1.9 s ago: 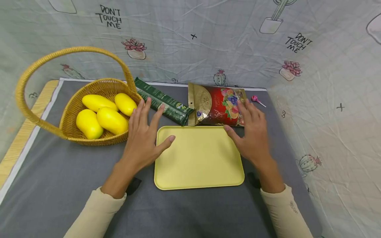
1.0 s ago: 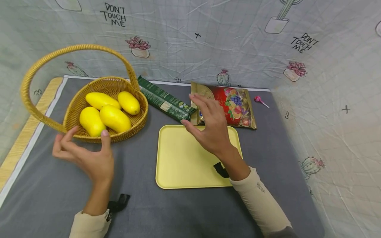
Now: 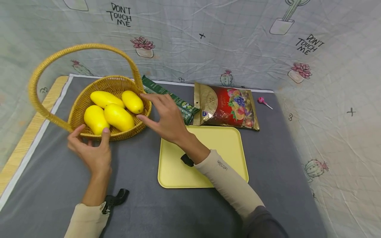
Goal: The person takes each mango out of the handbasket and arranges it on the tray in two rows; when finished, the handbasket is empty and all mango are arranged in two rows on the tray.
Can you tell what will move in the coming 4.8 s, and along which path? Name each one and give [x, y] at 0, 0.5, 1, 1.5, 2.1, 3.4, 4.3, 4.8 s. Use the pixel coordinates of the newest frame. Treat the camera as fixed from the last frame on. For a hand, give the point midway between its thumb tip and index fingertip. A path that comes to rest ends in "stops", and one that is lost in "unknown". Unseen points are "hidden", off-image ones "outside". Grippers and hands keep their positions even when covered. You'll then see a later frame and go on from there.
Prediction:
yellow mango: [133, 102] [133, 102] [130, 100] [128, 98] [129, 98] [167, 121] [179, 134] [179, 131]
right hand: [138, 106] [127, 101] [125, 101] [126, 100] [128, 99] [172, 120] [184, 129] [187, 125]

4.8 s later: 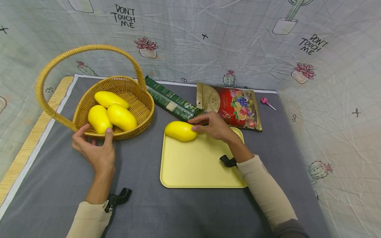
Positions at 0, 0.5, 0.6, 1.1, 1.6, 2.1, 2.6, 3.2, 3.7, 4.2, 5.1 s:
yellow mango: [121, 118] [121, 118] [121, 118] [121, 118] [121, 118] [120, 117] [118, 116] [119, 112] [123, 106] [141, 110] [193, 127]
right hand: [189, 125] [181, 112] [176, 110] [145, 108] [122, 111] [114, 114] [113, 115] [113, 109] [118, 103] [136, 107] [189, 125]

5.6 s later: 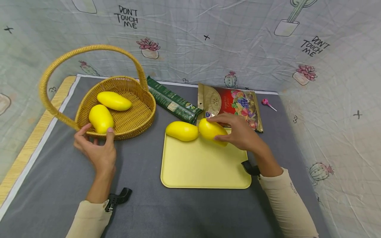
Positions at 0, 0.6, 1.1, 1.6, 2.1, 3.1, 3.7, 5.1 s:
yellow mango: [213, 132] [223, 133] stops
right hand: [210, 130] [220, 134] [218, 131] [198, 119] [165, 108] [114, 98] [110, 97] [114, 98]

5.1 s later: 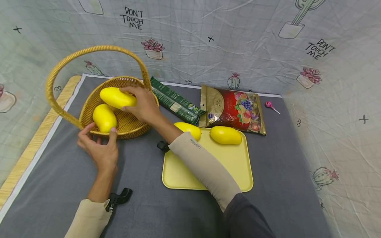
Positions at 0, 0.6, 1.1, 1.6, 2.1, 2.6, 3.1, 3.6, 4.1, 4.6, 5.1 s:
yellow mango: [118, 99] [138, 109] [157, 127] [172, 150] [183, 158] [183, 159] [188, 158] stops
right hand: [118, 98] [141, 111] [159, 130] [175, 153] [184, 160] [185, 161] [163, 148] [128, 130] [108, 112] [101, 107] [97, 109]

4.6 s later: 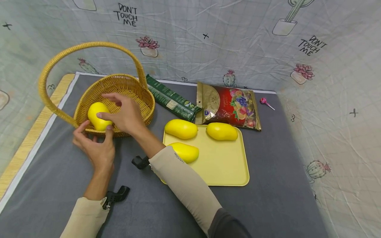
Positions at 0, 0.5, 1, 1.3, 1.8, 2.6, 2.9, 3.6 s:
yellow mango: [99, 116] [99, 115] [98, 116] [98, 112] [95, 102] [112, 96] [135, 96] [176, 112]
right hand: [96, 105] [93, 107] [92, 111] [93, 107] [90, 97] [108, 93] [132, 94] [174, 110]

